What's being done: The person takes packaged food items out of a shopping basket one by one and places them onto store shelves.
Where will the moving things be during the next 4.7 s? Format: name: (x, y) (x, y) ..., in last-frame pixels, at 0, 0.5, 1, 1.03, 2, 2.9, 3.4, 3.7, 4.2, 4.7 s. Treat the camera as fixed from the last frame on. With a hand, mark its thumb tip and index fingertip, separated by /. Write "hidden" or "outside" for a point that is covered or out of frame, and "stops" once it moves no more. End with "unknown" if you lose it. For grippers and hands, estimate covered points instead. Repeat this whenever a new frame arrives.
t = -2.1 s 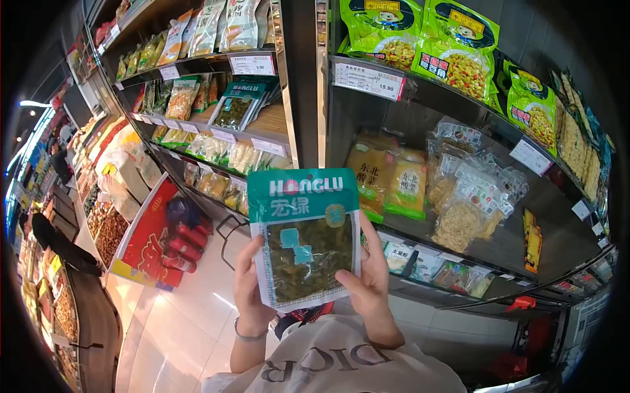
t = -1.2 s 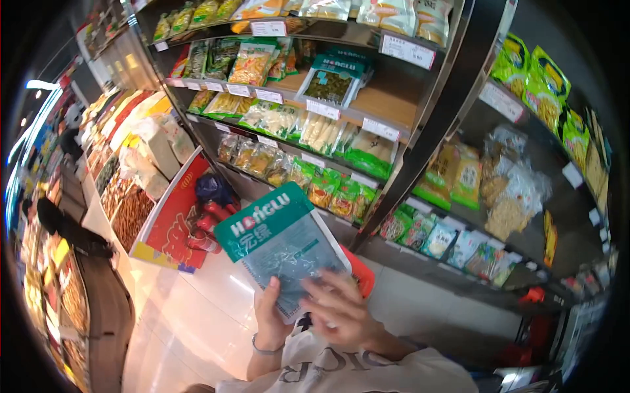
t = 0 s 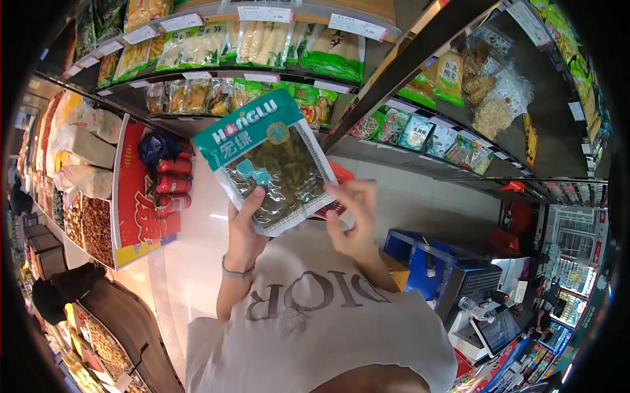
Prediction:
teal Honglu pickled greens packet: (268, 162) (229, 47) outside outside outside stops
vacuum pack of ginkgo nuts with green top: hidden hidden hidden hidden hidden (340, 197) (340, 195) (339, 192) (330, 222) (472, 224)
left hand: (258, 188)/(260, 170) (216, 69)/(210, 50) outside outside (262, 174)/(267, 177) (326, 202)/(324, 203) (335, 205)/(332, 202) (331, 202)/(331, 198) (305, 232)/(308, 231) (423, 201)/(436, 177)
right hand: (334, 210)/(330, 183) (260, 86)/(293, 47) outside outside (348, 228)/(351, 224) (287, 259)/(305, 265) (299, 254)/(316, 259) (300, 253)/(316, 259) (321, 232)/(331, 221) (443, 230)/(447, 214)

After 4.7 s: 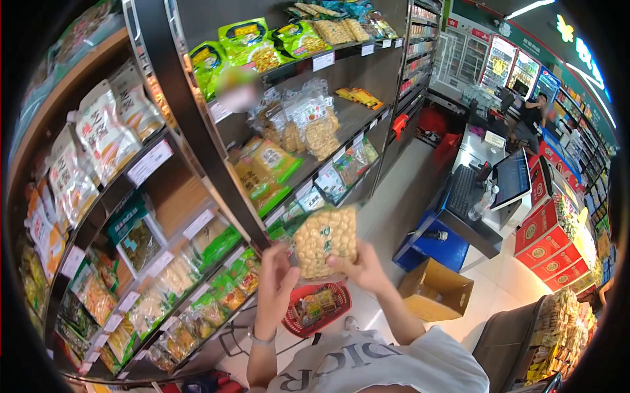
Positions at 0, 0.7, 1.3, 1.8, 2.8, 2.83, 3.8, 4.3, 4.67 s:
vacuum pack of ginkgo nuts with green top: (323, 242) (277, 287) (394, 234) (460, 209) (380, 125) (382, 123) (336, 30) stops
left hand: (296, 268)/(289, 250) (268, 313)/(263, 282) (392, 272)/(358, 235) (470, 241)/(438, 214) (389, 139)/(375, 135) (389, 135)/(375, 131) (345, 38)/(335, 34) (342, 40)/(329, 31) (349, 36)/(347, 34)
right hand: (327, 259)/(328, 246) (308, 333)/(305, 296) (409, 286)/(422, 259) (459, 252)/(442, 226) (407, 140)/(401, 131) (406, 136)/(400, 126) (355, 36)/(357, 34) stops

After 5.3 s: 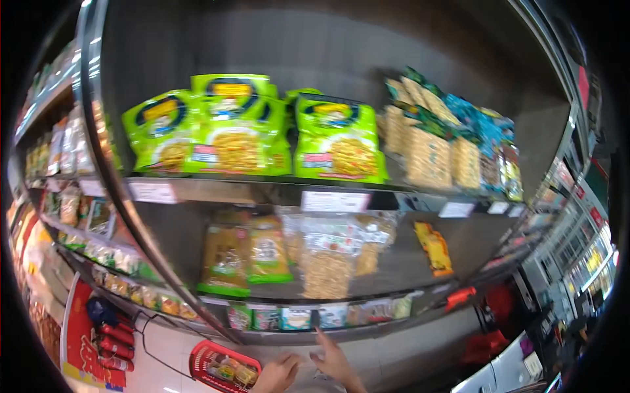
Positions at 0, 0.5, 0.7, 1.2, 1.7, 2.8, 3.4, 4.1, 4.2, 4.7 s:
tied bag of pickled beans with yellow-green label: hidden hidden hidden hidden hidden (211, 363) (169, 388) (70, 343) (64, 331) (41, 308)
left hand: (296, 367)/(302, 362) outside/(230, 390) outside/(236, 392) outside/(214, 390) outside outside (173, 392)/(174, 390) (82, 356)/(80, 350) (65, 342)/(65, 338) unknown
right hand: (311, 352)/(318, 335) (272, 374)/(275, 355) (271, 385)/(264, 368) (253, 380)/(237, 365) (213, 387)/(203, 376) (208, 362)/(212, 365) (167, 391)/outside (65, 342)/(68, 345) (62, 335)/(64, 333) unknown

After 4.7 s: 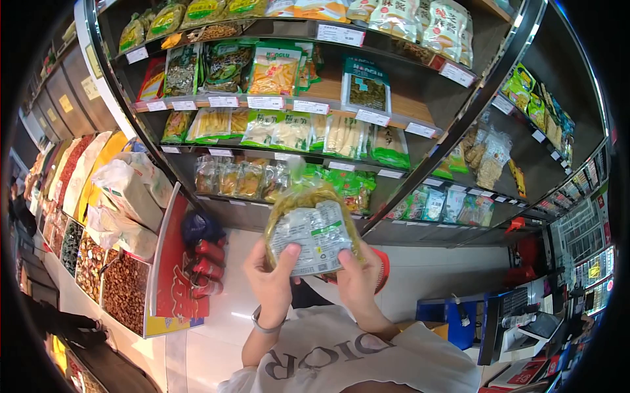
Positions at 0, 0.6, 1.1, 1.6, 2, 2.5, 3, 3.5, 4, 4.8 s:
tied bag of pickled beans with yellow-green label: (311, 226) (261, 159) (223, 120) (203, 66) (197, 19) (197, 8) (198, 9) (203, 8) stops
left hand: (293, 245)/(285, 231) (244, 166)/(246, 150) (202, 118)/(205, 107) (183, 82)/(180, 66) (178, 24)/(177, 7) (179, 24)/(174, 8) (181, 19)/outside (165, 26)/(168, 12) (240, 266)/(241, 267) (331, 286)/(335, 288)
right hand: (337, 251)/(335, 234) (252, 206)/(241, 187) (237, 139)/(256, 112) (205, 76)/(225, 46) (212, 16)/outside (197, 18)/outside (202, 17)/(204, 18) (193, 48)/(195, 45) (300, 281)/(300, 277) (372, 321)/(371, 309)

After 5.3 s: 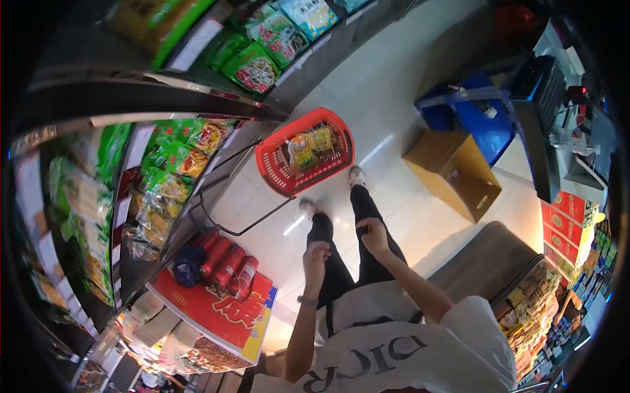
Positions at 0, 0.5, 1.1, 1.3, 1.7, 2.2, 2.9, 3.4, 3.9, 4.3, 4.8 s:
second tied bag of pickled beans with yellow-green label: (303, 156) (303, 156) (306, 160) (306, 176) (274, 240) outside outside outside outside (100, 391) hidden
left hand: (321, 248)/(327, 246) (308, 173)/(309, 175) (304, 164)/(299, 163) (301, 183)/(299, 185) (259, 256)/(254, 255) outside unknown
right hand: (367, 233)/(358, 226) (339, 234)/(334, 227) (335, 232)/(331, 223) (337, 228)/(342, 214) (285, 250)/(281, 226) unknown

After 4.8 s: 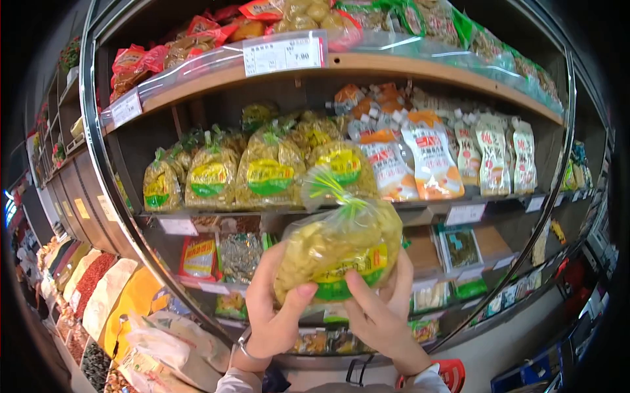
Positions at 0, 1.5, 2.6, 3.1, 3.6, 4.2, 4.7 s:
second tied bag of pickled beans with yellow-green label: (340, 251) (336, 150) (345, 168) (345, 168) hidden hidden hidden
red shopping basket with black pull handle: (438, 377) (438, 377) (438, 377) (438, 377) (431, 381) (417, 386) outside
left hand: (310, 284)/(290, 240) (305, 170)/(292, 153) (296, 196)/(277, 159) (336, 375)/(340, 368) (352, 373)/(348, 374) (349, 388)/(347, 391) (267, 388)/(269, 389)
right hand: (342, 293)/(336, 267) (349, 182)/(349, 156) (407, 216)/(410, 200) outside outside outside outside

